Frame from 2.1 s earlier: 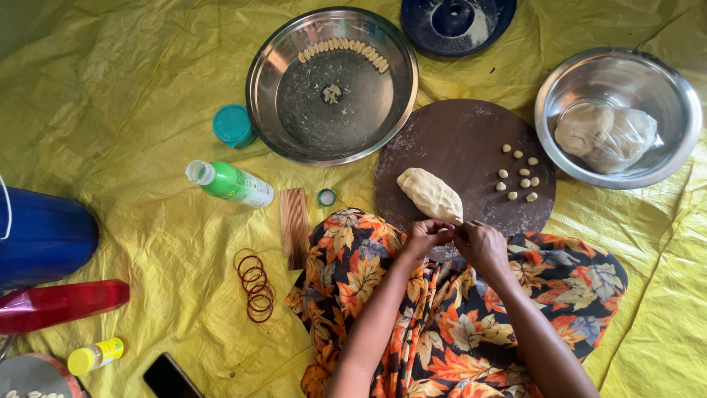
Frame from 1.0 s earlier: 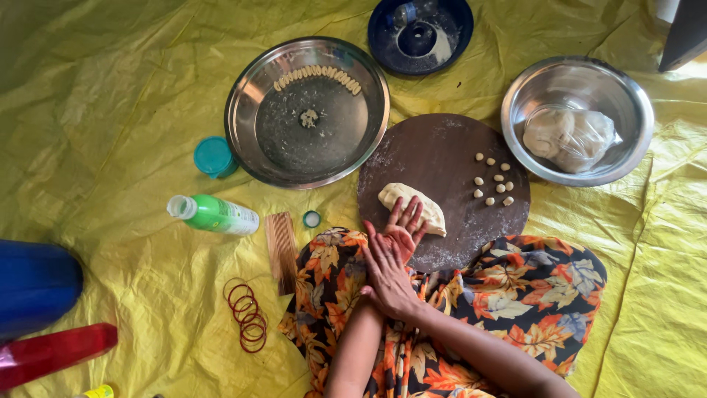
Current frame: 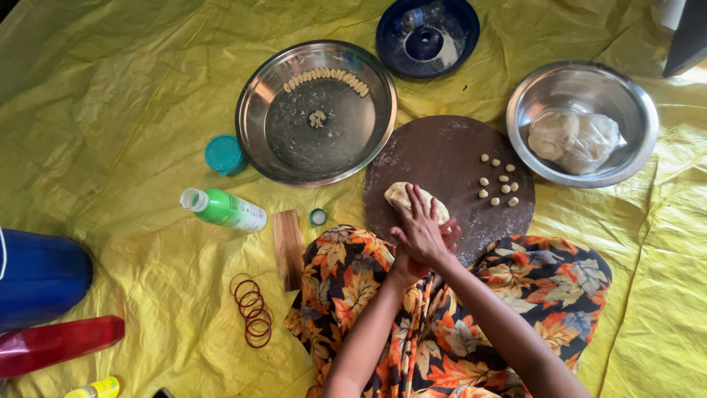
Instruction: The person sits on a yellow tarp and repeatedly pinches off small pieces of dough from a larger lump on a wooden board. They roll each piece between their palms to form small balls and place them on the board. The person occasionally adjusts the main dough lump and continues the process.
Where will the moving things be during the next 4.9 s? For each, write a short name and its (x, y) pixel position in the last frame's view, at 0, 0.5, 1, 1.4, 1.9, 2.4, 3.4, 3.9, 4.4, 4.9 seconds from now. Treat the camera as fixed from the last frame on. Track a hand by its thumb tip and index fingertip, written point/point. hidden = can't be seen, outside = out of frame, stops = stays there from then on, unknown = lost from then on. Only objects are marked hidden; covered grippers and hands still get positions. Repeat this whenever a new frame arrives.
large dough lump: (415, 202) (415, 202) (414, 207) (412, 199) (412, 196) (417, 205) (434, 235) (443, 191) (423, 164) (431, 199)
left hand: (399, 220)/(438, 211) (360, 228)/(387, 198) (400, 213)/(407, 208) (431, 219)/(418, 192) (428, 198)/(413, 198) (425, 185)/(414, 189) (409, 232)/(420, 200) (424, 176)/(432, 168) (423, 207)/(418, 173) (439, 222)/(438, 201)
right hand: (388, 230)/(395, 199) (422, 256)/(400, 252) (470, 205)/(467, 197) (411, 226)/(422, 202) (418, 212)/(420, 201) (419, 196)/(427, 202) (437, 241)/(433, 206) (451, 187)/(446, 172) (434, 192)/(430, 173) (457, 211)/(441, 201)

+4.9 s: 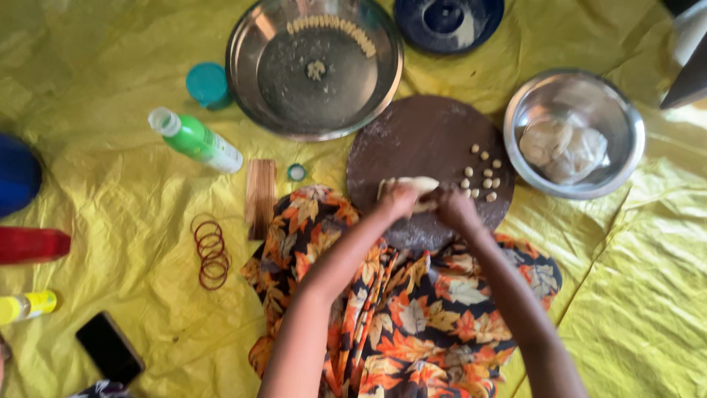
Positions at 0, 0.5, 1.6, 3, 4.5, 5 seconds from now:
large dough lump: (411, 190) (403, 229) (390, 201) (406, 188) (421, 219) (421, 219)
left hand: (414, 215)/(417, 194) (419, 241)/(416, 234) (408, 198)/(403, 191) (416, 189)/(411, 177) (334, 236)/(327, 226) (376, 255)/(365, 248)
right hand: (434, 208)/(421, 195) (428, 248)/(424, 240) (414, 209)/(415, 193) (427, 192)/(424, 185) (468, 214)/(457, 207) (497, 225)/(486, 221)

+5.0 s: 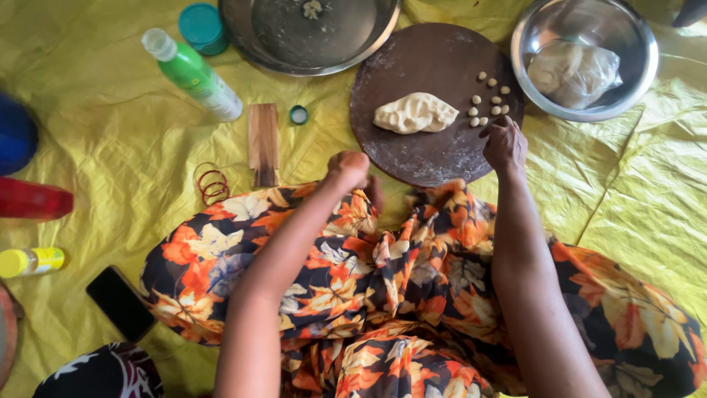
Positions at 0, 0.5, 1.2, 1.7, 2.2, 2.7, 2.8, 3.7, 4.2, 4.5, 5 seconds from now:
large dough lump: (415, 114) (415, 114) (415, 114) (415, 114) (409, 109) (406, 109) (406, 111) (411, 105) (397, 108) (402, 94) (392, 87)
left hand: (373, 178)/(362, 173) (343, 154)/(332, 159) (340, 151)/(327, 140) (360, 141)/(344, 112) (406, 158)/(401, 107) (401, 136)/(401, 124) (400, 140)/(401, 126) (414, 125)/(407, 118) (399, 140)/(396, 129) (400, 143)/(397, 109) (406, 135)/(388, 104)
right hand: (493, 141)/(482, 137) (490, 147)/(484, 141) (486, 149)/(480, 143) (457, 146)/(457, 143) (401, 152)/(408, 108) (410, 134)/(417, 113) (408, 137)/(417, 115) (436, 117)/(422, 111) (416, 126)/(426, 119) (403, 121)/(400, 97) (397, 99)/(400, 94)

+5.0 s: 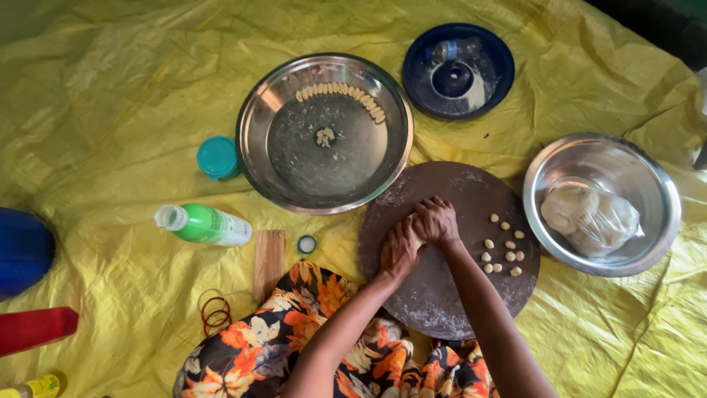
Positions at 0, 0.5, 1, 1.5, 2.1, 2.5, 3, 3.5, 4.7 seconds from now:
large dough lump: (412, 229) (418, 253) (428, 212) (413, 233) (411, 219) (413, 230) (410, 254) (432, 206) (428, 208)
left hand: (424, 248)/(406, 217) (421, 262)/(417, 233) (393, 222)/(420, 206) (394, 222)/(392, 212) (394, 219)/(403, 205) (399, 223)/(404, 216) (404, 256)/(408, 235) (419, 219)/(424, 191) (421, 210)/(421, 193)
right hand: (415, 217)/(418, 212) (425, 236)/(435, 238) (438, 239)/(438, 219) (434, 236)/(442, 221) (421, 234)/(416, 207) (420, 233)/(423, 217) (438, 249)/(421, 240) (453, 231)/(441, 210) (430, 212)/(431, 193)

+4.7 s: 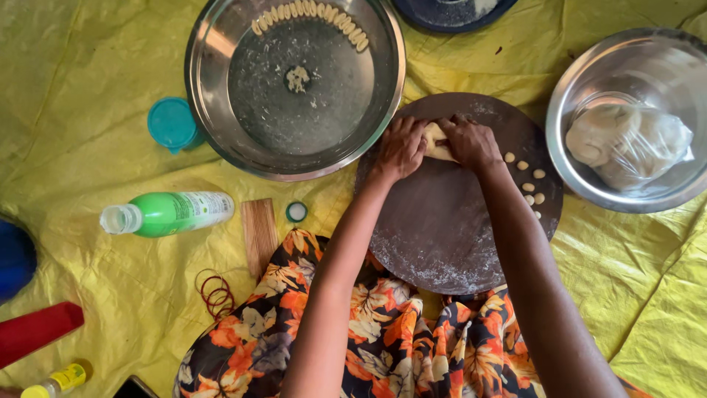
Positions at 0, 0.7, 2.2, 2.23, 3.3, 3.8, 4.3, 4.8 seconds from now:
large dough lump: (434, 140) (442, 159) (411, 191) (411, 192) (425, 186) (418, 179) (421, 175) (418, 146)
left hand: (427, 141)/(426, 121) (418, 167)/(425, 153) (433, 189)/(414, 171) (434, 188)/(414, 173) (420, 193)/(413, 192) (385, 183)/(403, 158) (394, 173)/(394, 167) (393, 188)/(383, 152)
right hand: (437, 143)/(437, 120) (440, 176)/(441, 158) (433, 177)/(434, 168) (433, 175)/(435, 168) (440, 206)/(449, 196) (418, 195)/(413, 166) (423, 171)/(428, 163) (418, 171)/(409, 145)

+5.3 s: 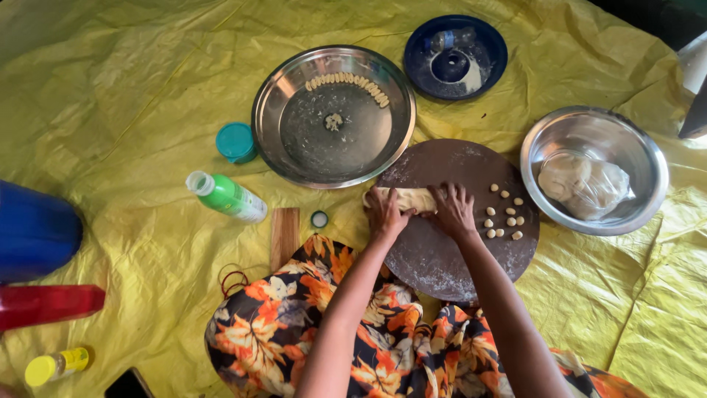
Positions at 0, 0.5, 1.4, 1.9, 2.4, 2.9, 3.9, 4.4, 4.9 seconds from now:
large dough lump: (407, 200) (411, 202) (427, 193) (424, 206) (427, 200) (429, 209) (409, 207) (400, 209) (404, 212)
left hand: (411, 212)/(392, 194) (401, 207)/(395, 194) (415, 226)/(417, 200) (417, 220)/(419, 188) (413, 199)/(414, 189) (410, 201)/(406, 200) (407, 215)/(407, 184) (447, 246)/(447, 202) (446, 250)/(452, 205)
right hand: (424, 216)/(431, 186) (437, 208)/(430, 192) (448, 213)/(446, 190) (423, 209)/(427, 183) (421, 200)/(426, 185) (419, 214)/(426, 185) (438, 224)/(449, 208) (448, 227)/(449, 218) (484, 222)/(481, 213)

